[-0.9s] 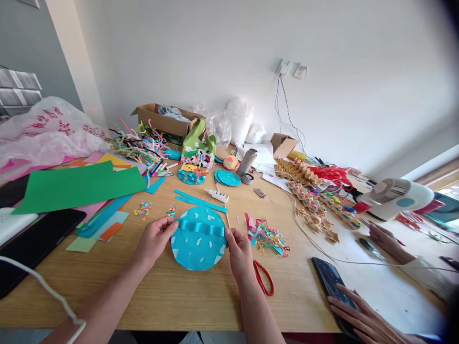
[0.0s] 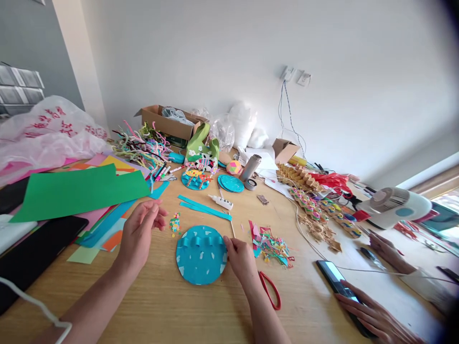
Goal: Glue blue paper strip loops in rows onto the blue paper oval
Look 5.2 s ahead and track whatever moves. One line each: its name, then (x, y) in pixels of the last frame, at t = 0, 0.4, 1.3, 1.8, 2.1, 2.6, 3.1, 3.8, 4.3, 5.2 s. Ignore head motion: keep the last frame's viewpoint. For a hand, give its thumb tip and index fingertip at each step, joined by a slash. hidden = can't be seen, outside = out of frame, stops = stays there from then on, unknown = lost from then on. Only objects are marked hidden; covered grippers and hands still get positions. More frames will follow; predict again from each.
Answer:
blue paper strip: hidden (212, 212) (214, 181) (199, 233) (203, 235) (189, 240) (201, 253) (198, 246) (196, 249) (195, 251)
left hand: (160, 204)/(161, 203) (168, 211)/(165, 207) (183, 221)/(187, 223) (182, 226)/(180, 226) (189, 242)/(190, 223) (181, 227)/(178, 225) (191, 233)/(182, 232) (188, 242)/(184, 244) (184, 248)/(181, 250) (182, 250)/(182, 245)
right hand: (224, 236)/(226, 253) (229, 219)/(226, 214) (220, 206)/(215, 207) (207, 249)/(201, 252) (208, 254)/(203, 257) (220, 258)/(216, 262) (225, 256)/(219, 266) (209, 245)/(218, 256) (205, 248)/(210, 258) (203, 250)/(209, 261)

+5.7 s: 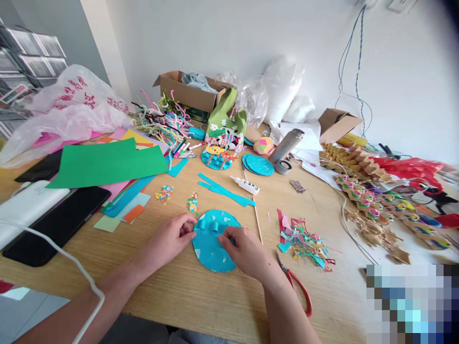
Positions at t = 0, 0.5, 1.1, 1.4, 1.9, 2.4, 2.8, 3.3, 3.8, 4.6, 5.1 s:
blue paper strip: (212, 237) (211, 238) (211, 239) (211, 238) (211, 237) (212, 238) (212, 238) (211, 239) (210, 237) (224, 237) (229, 238)
left hand: (196, 233)/(198, 228) (173, 244)/(192, 235) (179, 245)/(197, 239) (180, 246)/(198, 241) (179, 247)/(197, 240) (183, 247)/(198, 240) (185, 244)/(197, 241) (181, 244)/(197, 243) (176, 252)/(198, 240) (212, 236)/(221, 222) (216, 238)/(224, 224)
right hand: (220, 237)/(227, 249) (221, 235)/(229, 247) (221, 236)/(229, 247) (221, 236)/(228, 247) (221, 237)/(228, 248) (220, 237)/(225, 248) (219, 237)/(224, 249) (210, 237)/(218, 249) (213, 238)/(215, 246) (231, 241)/(227, 238) (250, 248)/(256, 245)

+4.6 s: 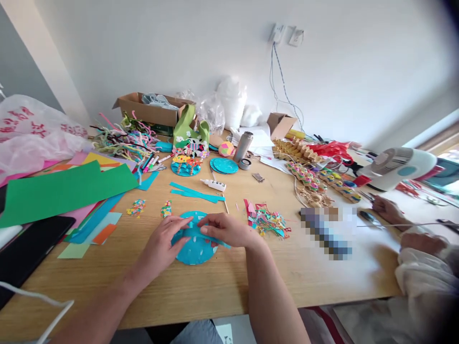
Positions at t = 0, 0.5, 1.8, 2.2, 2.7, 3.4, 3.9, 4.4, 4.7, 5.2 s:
left hand: (186, 233)/(192, 219) (189, 233)/(194, 219) (190, 232)/(195, 229) stops
right hand: (200, 231)/(199, 232) (218, 233)/(225, 231) (216, 238)/(223, 233) (215, 238)/(222, 233) (216, 237)/(224, 236) (213, 238)/(221, 238) (214, 238)/(221, 237) (216, 238)/(221, 237) (217, 239)/(221, 237) (218, 238)/(217, 238)

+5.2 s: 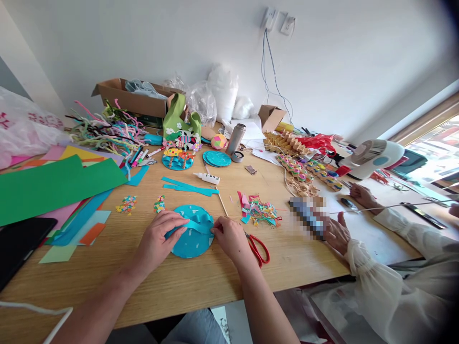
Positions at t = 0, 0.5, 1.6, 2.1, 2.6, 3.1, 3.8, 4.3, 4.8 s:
left hand: (184, 226)/(190, 224) (185, 226)/(190, 222) (185, 231)/(182, 210) (200, 259)/(211, 250) (200, 259)/(212, 251) (201, 259)/(211, 250) (203, 258)/(210, 249) (179, 263)/(186, 260) (151, 259)/(170, 243)
right hand: (214, 230)/(213, 231) (217, 239)/(209, 240) (218, 240)/(209, 236) (217, 240)/(208, 235) (215, 240)/(206, 235) (216, 238)/(206, 230) (215, 240)/(208, 229) stops

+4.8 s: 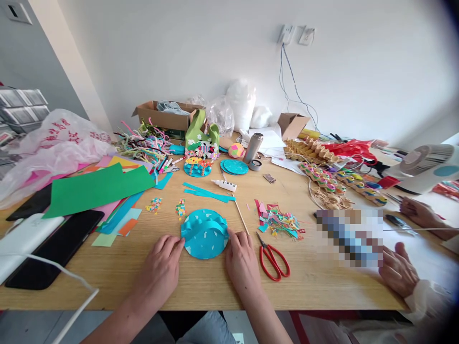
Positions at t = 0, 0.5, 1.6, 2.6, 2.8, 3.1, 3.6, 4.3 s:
left hand: (172, 254)/(188, 242) (172, 253)/(187, 242) (175, 260)/(193, 242) (177, 260)/(195, 247) (179, 262)/(195, 249) (176, 262)/(195, 248) stops
right hand: (234, 245)/(225, 230) (235, 246)/(225, 229) (208, 246)/(209, 227) (199, 251)/(205, 235) (199, 253)/(204, 236) (200, 252)/(205, 235) (215, 240)/(214, 224) (210, 244)/(207, 226)

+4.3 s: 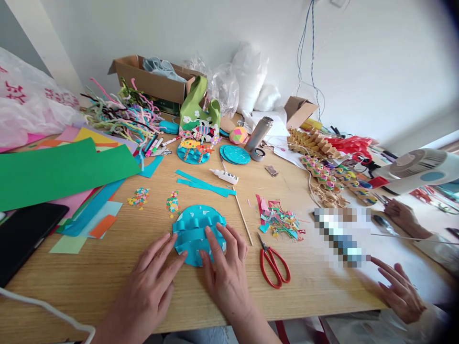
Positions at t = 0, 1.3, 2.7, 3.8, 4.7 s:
left hand: (164, 271)/(189, 253) (163, 272)/(188, 254) (164, 272)/(188, 254) (165, 271)/(187, 255) (171, 282)/(194, 266)
right hand: (208, 251)/(206, 231) (194, 262)/(201, 237) (194, 261)/(201, 237) (196, 259)/(201, 237) (198, 256)/(199, 239)

